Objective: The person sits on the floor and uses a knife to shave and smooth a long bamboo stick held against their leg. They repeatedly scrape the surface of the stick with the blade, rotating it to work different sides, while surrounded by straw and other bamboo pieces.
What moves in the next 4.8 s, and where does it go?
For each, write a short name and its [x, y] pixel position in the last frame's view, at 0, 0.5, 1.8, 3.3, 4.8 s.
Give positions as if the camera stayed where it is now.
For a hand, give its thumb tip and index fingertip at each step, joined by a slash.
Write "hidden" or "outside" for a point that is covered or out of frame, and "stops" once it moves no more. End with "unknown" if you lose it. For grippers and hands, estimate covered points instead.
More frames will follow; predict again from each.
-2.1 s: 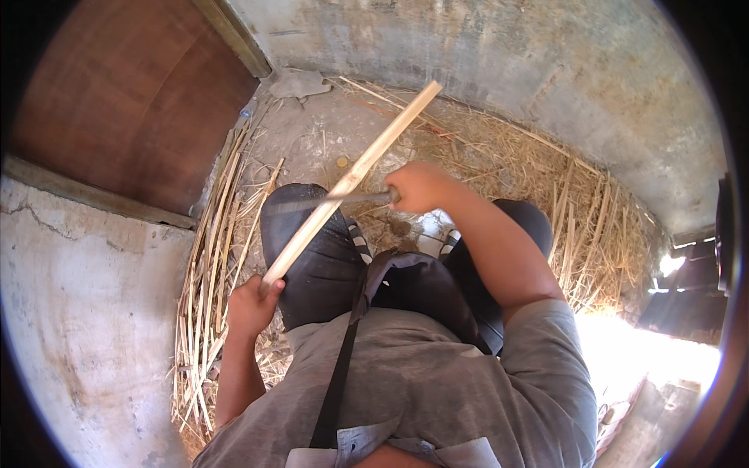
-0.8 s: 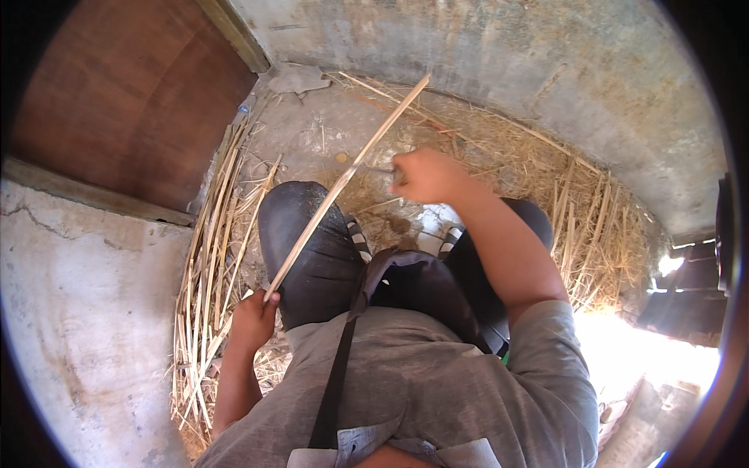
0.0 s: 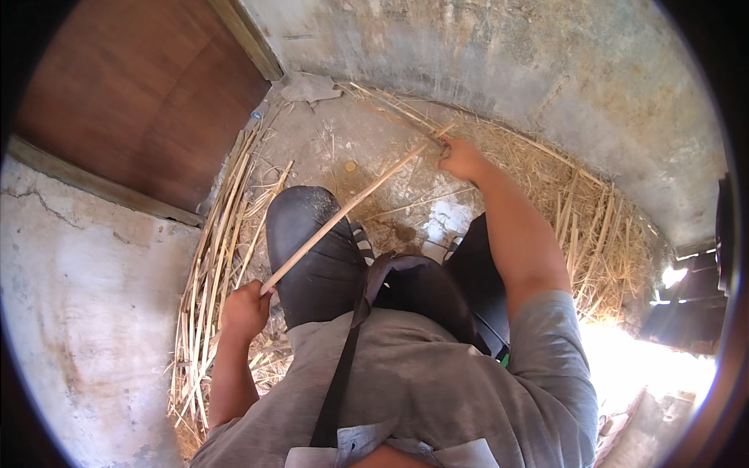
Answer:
long bamboo stick: [353, 204] [351, 194] [345, 187] stops
long metal knife: [414, 126] [409, 135] [346, 192] [330, 210] [386, 156]
right hand: [439, 162]/[445, 150] [427, 162]/[428, 150] [405, 186]/[402, 173] [389, 210]/[386, 198] [416, 180]/[414, 169]

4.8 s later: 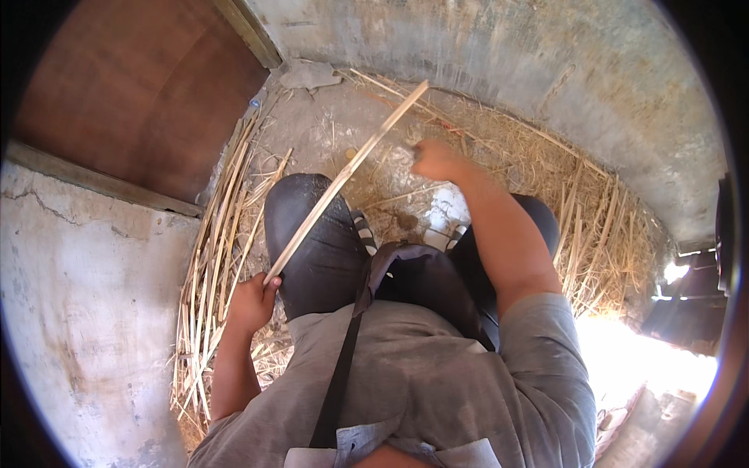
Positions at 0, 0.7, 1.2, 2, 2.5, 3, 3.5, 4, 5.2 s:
long metal knife: [386, 143] [369, 165] [362, 147] [376, 138] [382, 134] [409, 114] [381, 126] [389, 133] [336, 211]
left hand: [278, 279]/[268, 292] [277, 283]/[265, 293] [279, 279]/[268, 292] [283, 276]/[274, 290] [280, 275]/[272, 290] [279, 275]/[269, 286] [285, 278]/[272, 281] [289, 279]/[282, 286] [291, 282]/[281, 283]
right hand: [417, 167]/[416, 156] [407, 181]/[402, 170] [397, 173]/[400, 160] [406, 166]/[410, 155] [413, 162]/[415, 152] [425, 154]/[432, 142] [406, 161]/[408, 150] [413, 167]/[416, 155] [395, 205]/[390, 193]

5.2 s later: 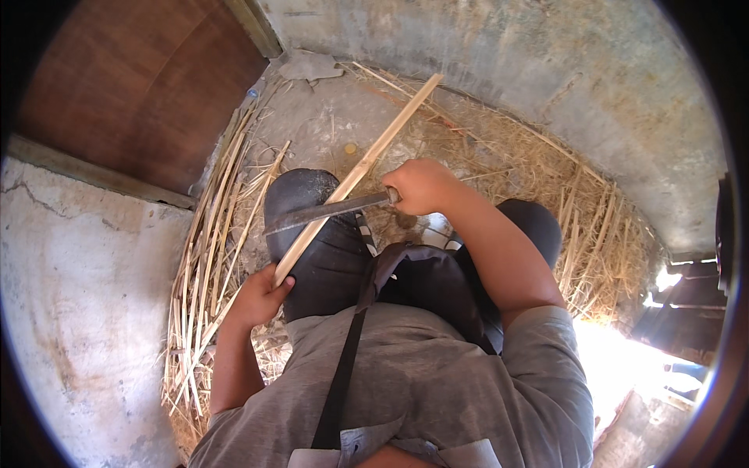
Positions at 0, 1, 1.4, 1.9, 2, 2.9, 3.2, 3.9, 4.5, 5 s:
long metal knife: [342, 207] [373, 182] [345, 196] [342, 206] [380, 160] [352, 195] [388, 155] [379, 160] [392, 144] [416, 127]
right hand: [403, 205]/[399, 192] [408, 194]/[407, 175] [401, 203]/[402, 183] [396, 207]/[393, 186] [408, 185]/[410, 167] [402, 198]/[399, 176] [412, 180]/[413, 162] [406, 185]/[410, 166] [414, 172]/[413, 155] [423, 161]/[427, 149]

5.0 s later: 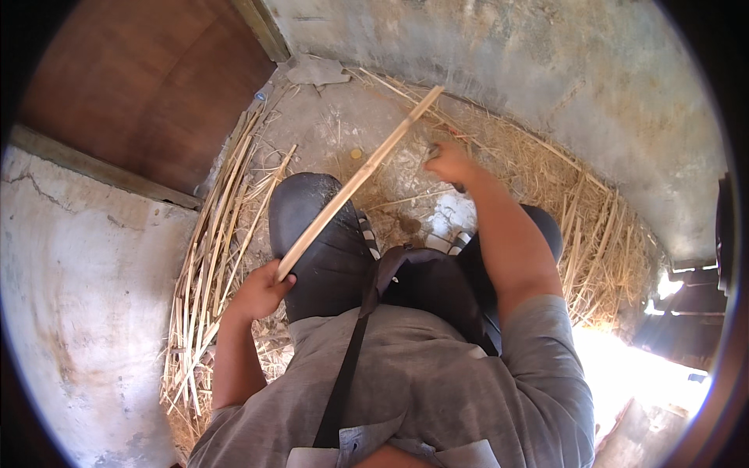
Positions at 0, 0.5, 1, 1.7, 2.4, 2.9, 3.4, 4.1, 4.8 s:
long metal knife: [415, 132] [400, 138] [403, 130] [366, 182] [385, 159] [388, 156] [400, 139] [369, 167] [375, 167]
right hand: [422, 166]/[426, 154] [414, 181]/[421, 173] [420, 175]/[423, 161] [402, 200]/[399, 174] [415, 182]/[412, 167] [413, 183]/[414, 169] [419, 176]/[417, 166] [400, 190]/[396, 176] [401, 189]/[401, 171]

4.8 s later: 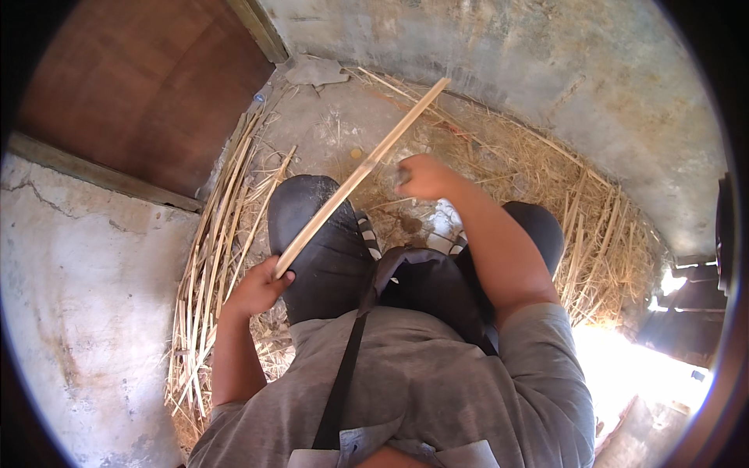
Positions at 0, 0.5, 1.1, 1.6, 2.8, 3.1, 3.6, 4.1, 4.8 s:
long metal knife: [374, 167] [380, 167] [416, 134] [403, 145] [431, 115] [329, 214] [339, 199] [349, 197] [401, 150]
right hand: [402, 189]/[401, 170] [406, 191]/[404, 170] [421, 165]/[428, 152] [418, 168]/[426, 149] [431, 155]/[440, 150] [382, 215]/[383, 193] [385, 213]/[387, 183] [394, 211]/[391, 184] [414, 182]/[423, 171]

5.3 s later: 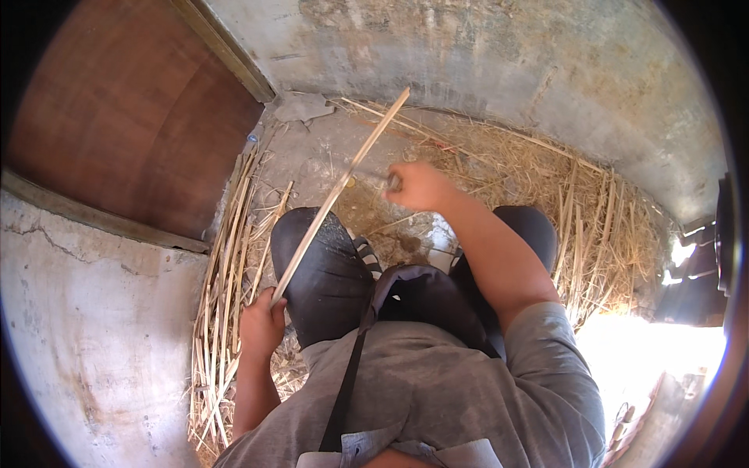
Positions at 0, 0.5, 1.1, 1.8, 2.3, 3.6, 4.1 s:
long bamboo stick: [337, 191] [341, 201] stops
long metal knife: [363, 173] [367, 188] [354, 203] [372, 171] [382, 156] [384, 157] [377, 166]
left hand: [284, 299]/[275, 294] [282, 301]/[271, 310] stops
right hand: [385, 196]/[394, 182] [393, 203]/[391, 186] [385, 217]/[386, 197] [400, 199]/[399, 187] [407, 188]/[405, 172] [407, 190]/[407, 181] [403, 194]/[403, 182]

